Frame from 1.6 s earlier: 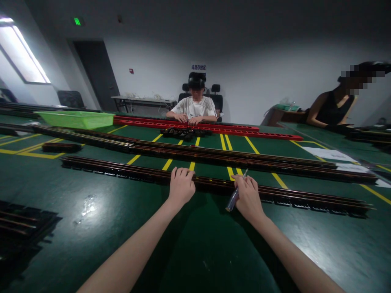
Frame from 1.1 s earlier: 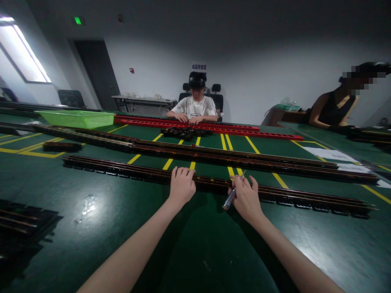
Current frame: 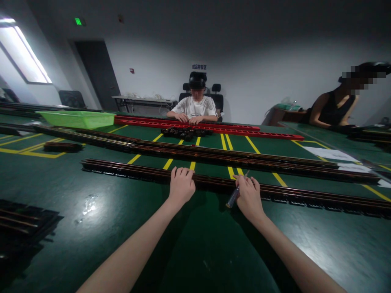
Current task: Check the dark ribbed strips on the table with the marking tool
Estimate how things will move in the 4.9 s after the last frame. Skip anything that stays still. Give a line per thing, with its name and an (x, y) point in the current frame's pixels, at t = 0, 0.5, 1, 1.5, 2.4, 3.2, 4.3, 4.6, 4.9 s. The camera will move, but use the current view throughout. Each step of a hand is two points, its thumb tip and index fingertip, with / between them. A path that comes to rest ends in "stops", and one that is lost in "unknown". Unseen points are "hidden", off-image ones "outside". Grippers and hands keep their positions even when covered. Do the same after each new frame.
long dark ribbed strip: (226, 186) (227, 186) (233, 187) (234, 187) (261, 193) (263, 194) (267, 193) (271, 192) (272, 193)
left hand: (190, 178)/(195, 174) (191, 178)/(196, 175) (191, 178)/(195, 174) (191, 178)/(196, 174) (191, 178)/(195, 174) (191, 178)/(195, 174) (191, 177)/(196, 174) (180, 171)/(186, 167) (145, 164)/(148, 162)
right hand: (242, 191)/(233, 184) (231, 186)/(231, 183) (241, 191)/(234, 185) (233, 187)/(233, 186) (233, 188)/(233, 186) (231, 187)/(234, 185) (234, 187)/(233, 184) (243, 192)/(234, 184) (243, 192)/(233, 184)

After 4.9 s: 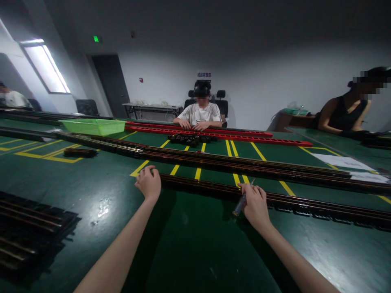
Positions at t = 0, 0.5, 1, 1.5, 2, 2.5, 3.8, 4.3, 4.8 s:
long dark ribbed strip: (279, 202) (277, 203) (265, 201) (241, 196) (229, 193) (229, 194) (228, 193) (231, 194) (233, 193)
pen-like marking tool: (241, 203) (245, 203) (246, 204) (204, 188) (178, 165) (176, 172) (176, 173) (179, 170) (184, 172)
left hand: (154, 170)/(156, 169) (152, 172)/(156, 179) (153, 173)/(157, 179) (157, 172)/(161, 177) (149, 169)/(153, 176) (151, 171)/(154, 181) (153, 171)/(157, 181) stops
right hand: (248, 200)/(239, 192) (252, 201)/(243, 194) (244, 197)/(243, 196) (190, 177)/(187, 173) (164, 166)/(168, 171) (162, 176)/(164, 176) (163, 176)/(164, 177) (165, 173)/(166, 176) (171, 174)/(171, 178)

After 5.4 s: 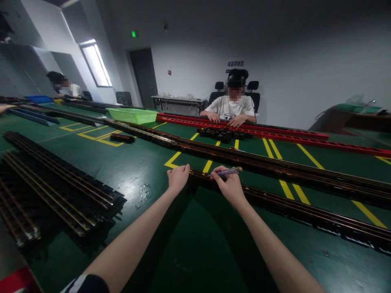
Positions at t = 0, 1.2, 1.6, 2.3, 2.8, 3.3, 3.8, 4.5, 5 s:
pen-like marking tool: (226, 172) (231, 172) (234, 172) (233, 172) (237, 171) (237, 171) (237, 171) (233, 171) (233, 171)
left hand: (188, 165)/(190, 176) (196, 175)/(201, 171) (199, 180)/(205, 173) (195, 175)/(203, 172) (194, 177)/(205, 171) (202, 180)/(205, 172) (203, 179)/(204, 173) (199, 178)/(204, 172) (195, 176)/(203, 172)
right hand: (212, 172)/(212, 177) (216, 172)/(216, 176) stops

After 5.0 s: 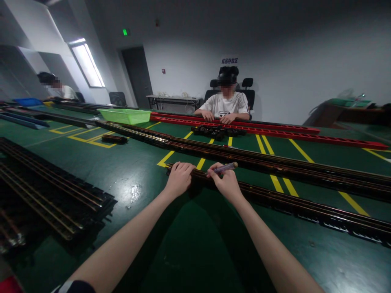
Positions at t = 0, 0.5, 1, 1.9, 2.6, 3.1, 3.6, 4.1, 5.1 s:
long dark ribbed strip: (276, 201) (273, 200) (273, 200) (272, 200) (271, 199) (268, 198) stops
left hand: (188, 174)/(196, 169) (184, 173)/(195, 169) (188, 176)/(197, 169) (195, 178)/(198, 170) (192, 176)/(198, 170) (188, 174)/(198, 169) (186, 173)/(197, 169) (187, 175)/(197, 170) (196, 178)/(197, 171)

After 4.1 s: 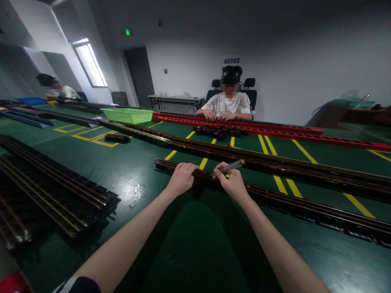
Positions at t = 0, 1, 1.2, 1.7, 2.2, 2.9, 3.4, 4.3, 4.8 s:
left hand: (190, 175)/(199, 169) (199, 178)/(199, 171) (198, 178)/(199, 171) (198, 178)/(200, 171) (198, 178)/(199, 170) (194, 175)/(200, 169) (190, 175)/(199, 169) (187, 173)/(197, 169) (197, 178)/(200, 169)

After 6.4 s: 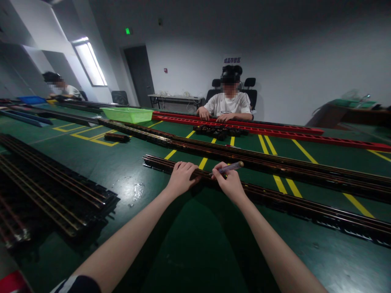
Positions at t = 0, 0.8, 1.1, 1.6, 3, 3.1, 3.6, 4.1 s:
left hand: (198, 176)/(198, 171) (195, 175)/(200, 170) (192, 175)/(200, 169) (189, 174)/(198, 169) (201, 179)/(199, 171) (201, 179)/(199, 171) (199, 177)/(199, 171) (196, 176)/(200, 169)

